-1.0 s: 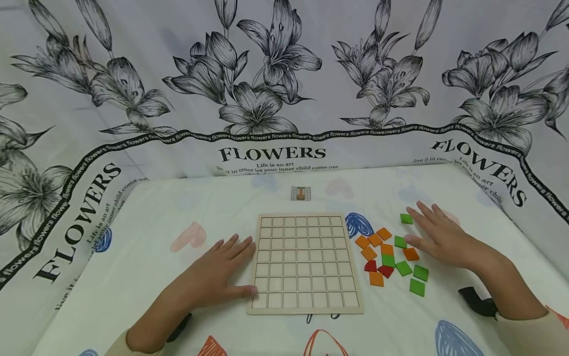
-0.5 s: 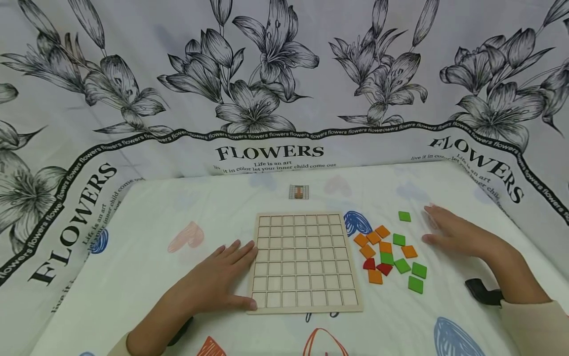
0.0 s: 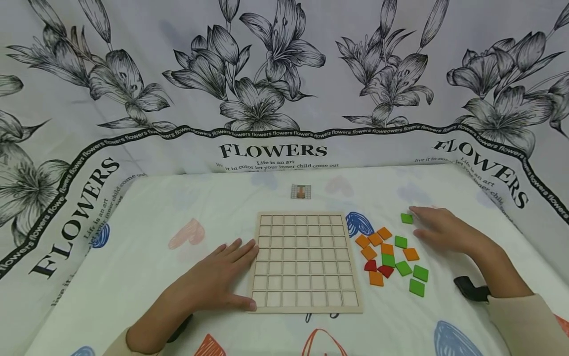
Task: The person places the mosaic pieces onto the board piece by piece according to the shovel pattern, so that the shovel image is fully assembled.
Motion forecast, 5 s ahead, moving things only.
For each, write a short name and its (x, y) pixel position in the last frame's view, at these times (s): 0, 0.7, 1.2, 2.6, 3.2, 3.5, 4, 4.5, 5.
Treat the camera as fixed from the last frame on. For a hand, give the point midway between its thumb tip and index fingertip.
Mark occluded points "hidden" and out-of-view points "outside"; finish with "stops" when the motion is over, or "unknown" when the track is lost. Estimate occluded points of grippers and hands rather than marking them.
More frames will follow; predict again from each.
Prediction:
green square tile: (406, 219) (403, 218) (389, 215) (342, 207) (320, 211) (312, 213) (298, 216) (289, 217) (289, 219)
right hand: (407, 222) (399, 219) (387, 212) (338, 202) (316, 207) (309, 210) (295, 213) (285, 214) (286, 216)

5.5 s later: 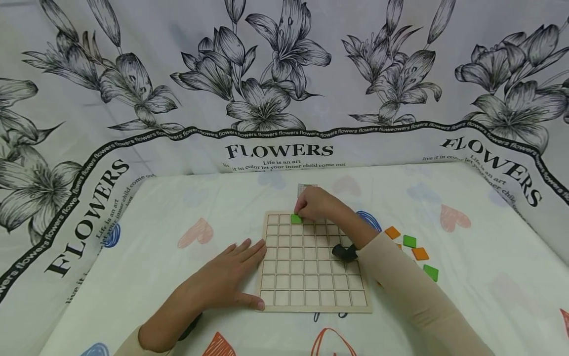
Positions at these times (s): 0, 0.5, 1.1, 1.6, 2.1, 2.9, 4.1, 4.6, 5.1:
green square tile: (410, 241) (410, 241) (410, 241) (409, 241) (408, 241) (396, 231) (360, 222) (347, 220) (334, 220)
right hand: (290, 215) (298, 221) (361, 230) (403, 243) (403, 240) (393, 227) (357, 217) (344, 216) (332, 217)

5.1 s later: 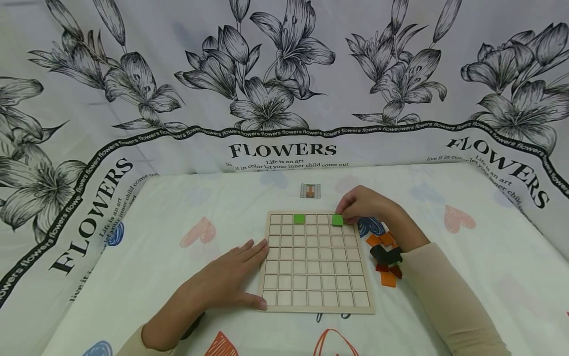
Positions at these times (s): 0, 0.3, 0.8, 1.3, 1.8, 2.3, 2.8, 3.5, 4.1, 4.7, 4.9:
green square tile: (337, 220) (333, 220) (323, 218) (314, 218) stops
right hand: (335, 217) (330, 216) (320, 215) (311, 215) (307, 214) (308, 214) (338, 234) (403, 266) stops

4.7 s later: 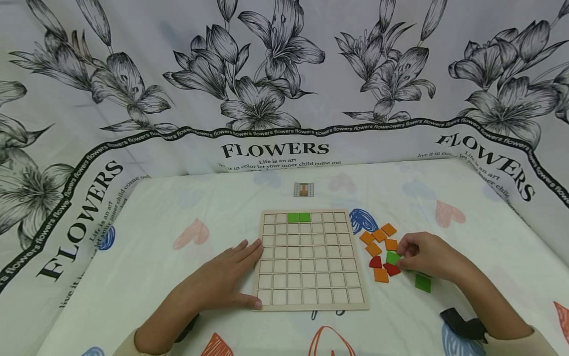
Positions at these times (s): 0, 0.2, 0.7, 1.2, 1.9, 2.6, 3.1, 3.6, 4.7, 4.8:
green square tile: (392, 258) (393, 258) (393, 261) (392, 253) (373, 239) (351, 227) (336, 221) (326, 219) (316, 217) (316, 217)
right hand: (393, 264) (393, 264) (394, 265) (389, 252) (370, 237) (350, 224) (334, 218) (323, 216) (313, 216) (313, 216)

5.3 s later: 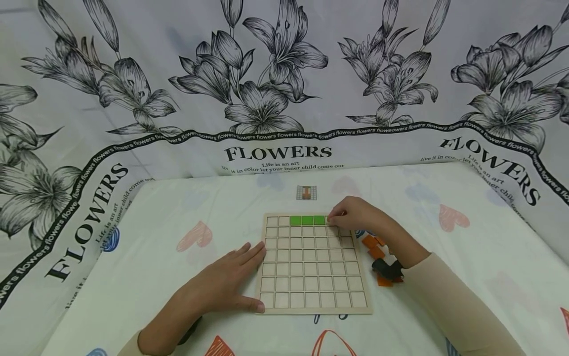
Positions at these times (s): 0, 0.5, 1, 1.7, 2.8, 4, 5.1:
orange square tile: hidden hidden (396, 236) (393, 233) (370, 226) (346, 228) (321, 228)
right hand: (324, 224) (373, 237) (390, 239) (389, 231) (365, 223) (343, 224) (317, 224)

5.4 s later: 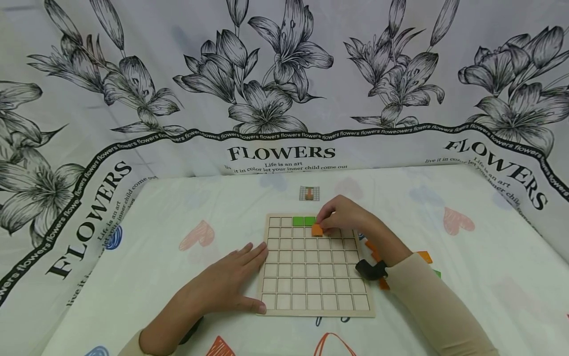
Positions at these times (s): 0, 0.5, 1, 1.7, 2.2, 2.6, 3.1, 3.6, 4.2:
orange square tile: (373, 244) (373, 244) (373, 244) (373, 244) (373, 244) (376, 246) (375, 246) (358, 244) (328, 246)
right hand: (313, 226) (307, 228) (306, 230) (328, 226) (365, 247) (369, 249) (368, 246) (346, 235) (315, 237)

